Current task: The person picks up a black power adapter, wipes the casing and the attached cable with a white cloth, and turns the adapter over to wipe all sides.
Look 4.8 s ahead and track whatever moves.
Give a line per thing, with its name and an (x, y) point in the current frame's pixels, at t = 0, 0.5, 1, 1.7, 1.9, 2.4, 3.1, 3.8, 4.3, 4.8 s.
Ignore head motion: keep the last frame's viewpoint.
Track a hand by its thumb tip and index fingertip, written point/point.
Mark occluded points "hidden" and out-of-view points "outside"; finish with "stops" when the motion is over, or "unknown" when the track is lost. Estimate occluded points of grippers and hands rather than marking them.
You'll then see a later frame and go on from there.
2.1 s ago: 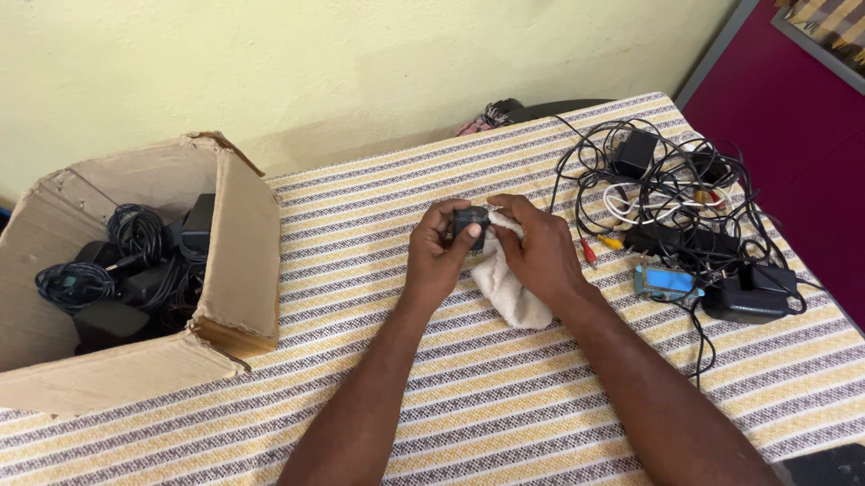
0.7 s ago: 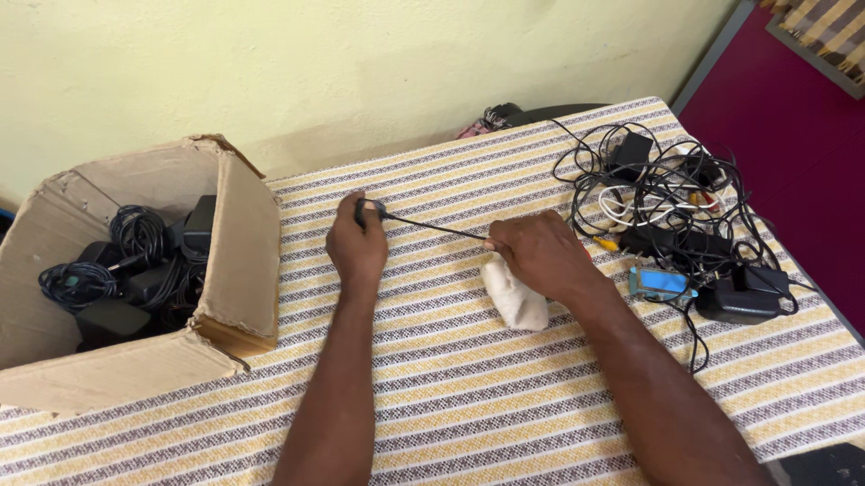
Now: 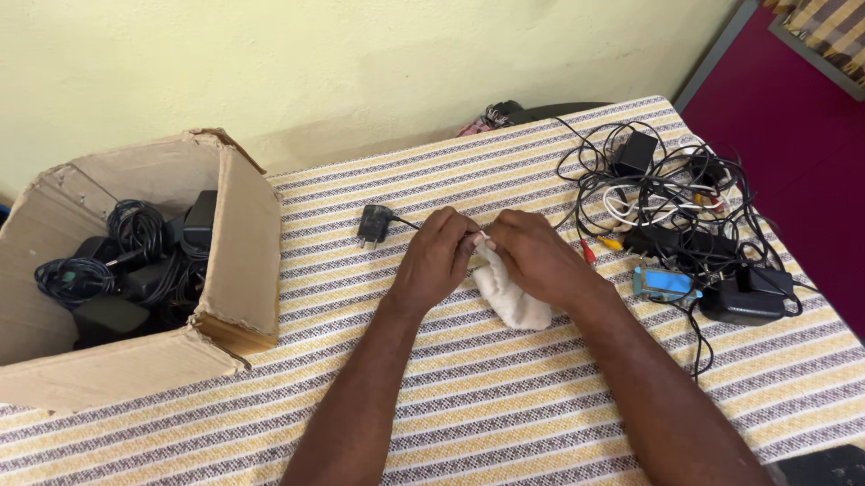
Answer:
black power adapter with cable: (374, 223) (361, 221) (323, 222) (315, 217) (302, 216) stops
left hand: (478, 237)/(474, 231) (454, 220)/(450, 224) (430, 210)/(425, 201) (462, 233)/(456, 231) (424, 209)/(419, 212) (475, 236)/(483, 229) (401, 198)/(402, 200) (474, 236)/(476, 228) (441, 212)/(437, 208) (465, 226)/(479, 205)
right hand: (493, 253)/(488, 243) (494, 241)/(502, 241) (500, 236)/(506, 238) (496, 242)/(501, 243) (502, 238)/(505, 239) (495, 240)/(502, 240) (503, 236)/(510, 239) (499, 236)/(510, 240) (508, 228)/(515, 231) (501, 239)/(506, 236)

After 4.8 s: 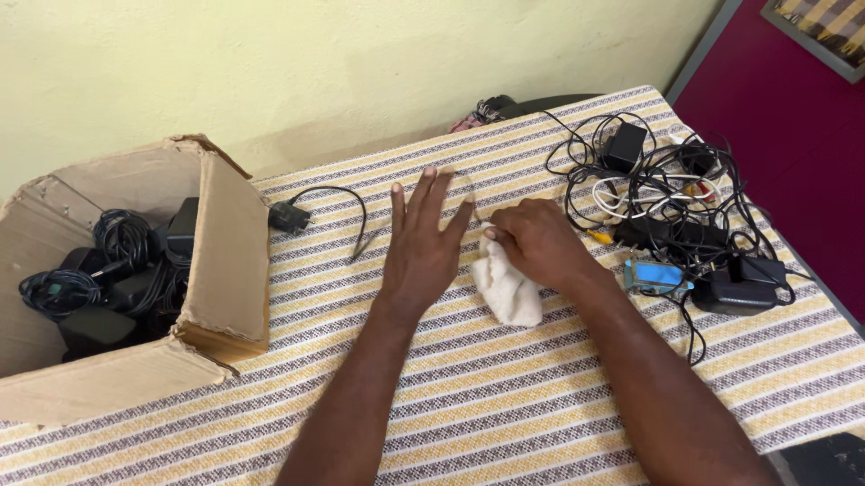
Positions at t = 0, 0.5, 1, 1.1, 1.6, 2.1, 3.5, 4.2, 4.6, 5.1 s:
white cloth: (507, 288) (507, 285) (497, 266) (495, 266) (491, 269) (489, 278) (488, 294) (488, 294) (499, 260) (533, 252)
left hand: (455, 222)/(467, 201) (453, 227)/(458, 219) (447, 218)/(449, 212) (460, 224)/(462, 216) (461, 224)/(463, 217) (463, 238)/(466, 231) (464, 229)/(463, 222) (401, 191)/(407, 195) (403, 186)/(410, 192) (483, 256)/(484, 234)
right hand: (492, 234)/(497, 231) (493, 224)/(500, 228) (515, 197)/(490, 190) (496, 207)/(483, 191) (498, 216)/(480, 201) (476, 221)/(468, 222) (473, 230)/(472, 223) (459, 236)/(468, 243) (509, 188)/(504, 198) (558, 172)/(540, 183)

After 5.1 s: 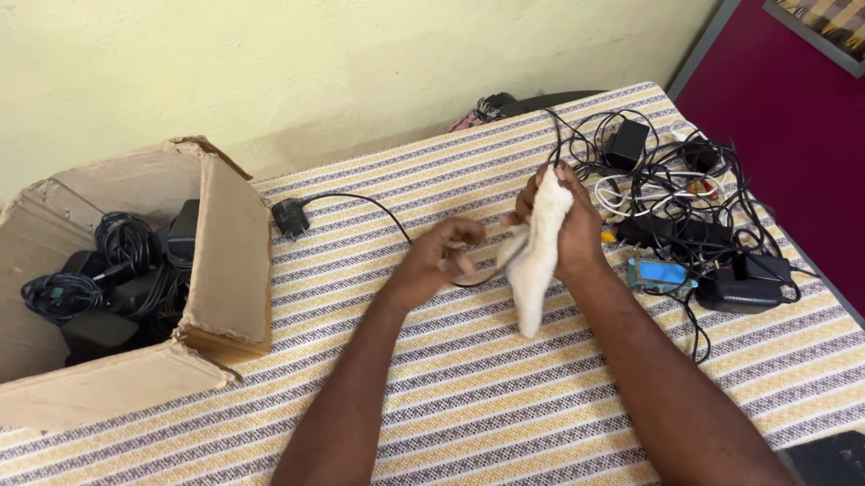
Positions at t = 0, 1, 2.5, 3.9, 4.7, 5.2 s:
black power adapter with cable: (289, 217) (288, 216) (342, 232) (458, 254) (481, 254) (475, 250)
white cloth: (535, 252) (508, 298) (512, 298) (515, 297) (515, 287) (507, 273)
left hand: (484, 257)/(486, 235) (359, 186)/(369, 201) (452, 219)/(460, 219) (468, 227)/(470, 232) (420, 206)/(424, 202) (456, 220)/(465, 219)
right hand: (560, 172)/(541, 183) (460, 247)/(474, 261) (472, 241)/(484, 248) (475, 237)/(488, 242) (486, 228)/(479, 230) (505, 206)/(493, 204)

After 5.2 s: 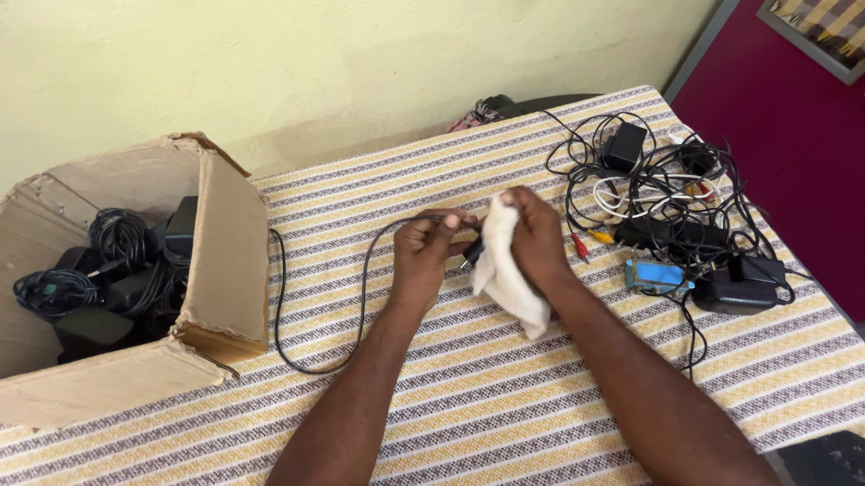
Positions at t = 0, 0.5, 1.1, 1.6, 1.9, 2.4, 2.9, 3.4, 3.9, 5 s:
black power adapter with cable: (474, 250) (462, 224) (474, 218) (479, 211) (479, 225) (474, 216) (464, 223) (471, 221) (456, 228) (450, 214)
white cloth: (506, 273) (496, 281) (498, 274) (498, 283) (502, 280) (499, 292) (500, 283) (511, 269) (492, 288) (497, 277)
left hand: (455, 219)/(464, 219) (422, 207)/(431, 208) (476, 233)/(475, 209) (469, 243)/(471, 210) (483, 249)/(487, 211) (456, 220)/(463, 210) (463, 230)/(467, 214) (475, 240)/(470, 203) (466, 234)/(464, 206) (434, 209)/(440, 199)
right hand: (504, 206)/(492, 204) (479, 221)/(471, 203) (496, 202)/(484, 205) (474, 226)/(477, 199) (492, 202)/(490, 205) (471, 243)/(475, 196) (477, 226)/(466, 204) (517, 187)/(534, 191) (473, 230)/(462, 214) (488, 215)/(480, 188)

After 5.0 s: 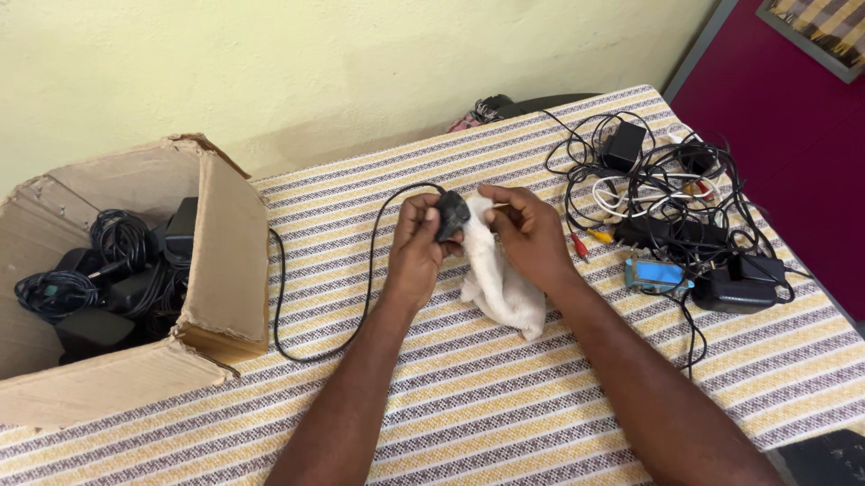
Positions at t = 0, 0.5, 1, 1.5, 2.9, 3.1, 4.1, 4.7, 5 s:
black power adapter with cable: (450, 215) (453, 209) (464, 223) (442, 210) (440, 219) (397, 208) (343, 208) (409, 204) (433, 217)
white cloth: (497, 277) (494, 285) (502, 285) (497, 288) (496, 291) (511, 297) (572, 216) (503, 277) (503, 277)
left hand: (434, 210)/(441, 200) (455, 223)/(456, 197) (474, 244)/(475, 214) (439, 215)/(441, 192) (459, 213)/(459, 203) (411, 193)/(417, 192) (327, 197)/(334, 192) (391, 205)/(402, 177) (414, 206)/(438, 190)
right hand: (488, 215)/(480, 188) (483, 222)/(474, 203) (492, 217)/(482, 202) (474, 235)/(466, 220) (470, 232)/(478, 240) (477, 237)/(490, 248) (639, 143)/(623, 142) (470, 235)/(460, 212) (481, 216)/(468, 195)

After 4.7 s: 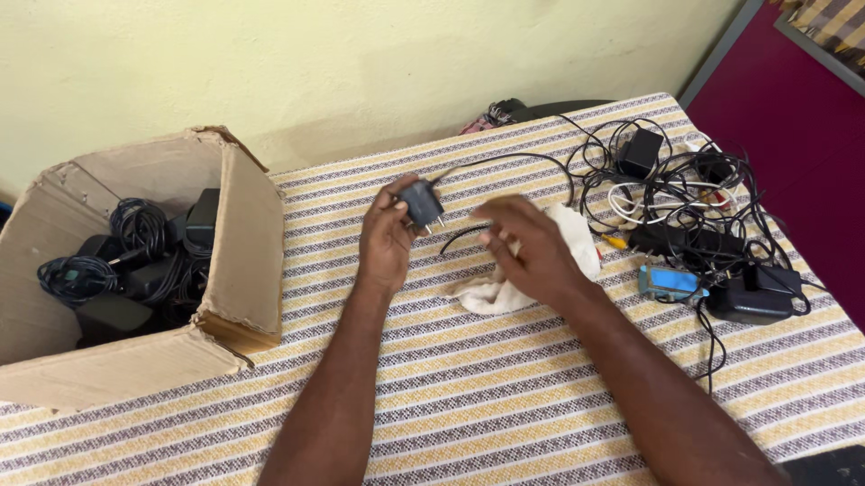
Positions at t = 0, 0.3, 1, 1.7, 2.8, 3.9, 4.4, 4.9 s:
black power adapter with cable: (422, 204) (446, 218) (438, 191) (454, 207) (484, 246) (455, 203) (455, 207) (477, 241)
left hand: (404, 205)/(416, 178) (427, 207)/(452, 191) (430, 203)/(435, 191) (457, 223)/(456, 200) (472, 251)/(487, 230) (458, 215)/(442, 187) (452, 220)/(448, 187) (469, 250)/(479, 219)
right hand: (483, 237)/(473, 214) (494, 218)/(482, 197) (496, 225)/(481, 199) (469, 252)/(466, 242) (509, 216)/(504, 215) (478, 249)/(479, 244) (499, 233)/(487, 223) (508, 214)/(509, 210)

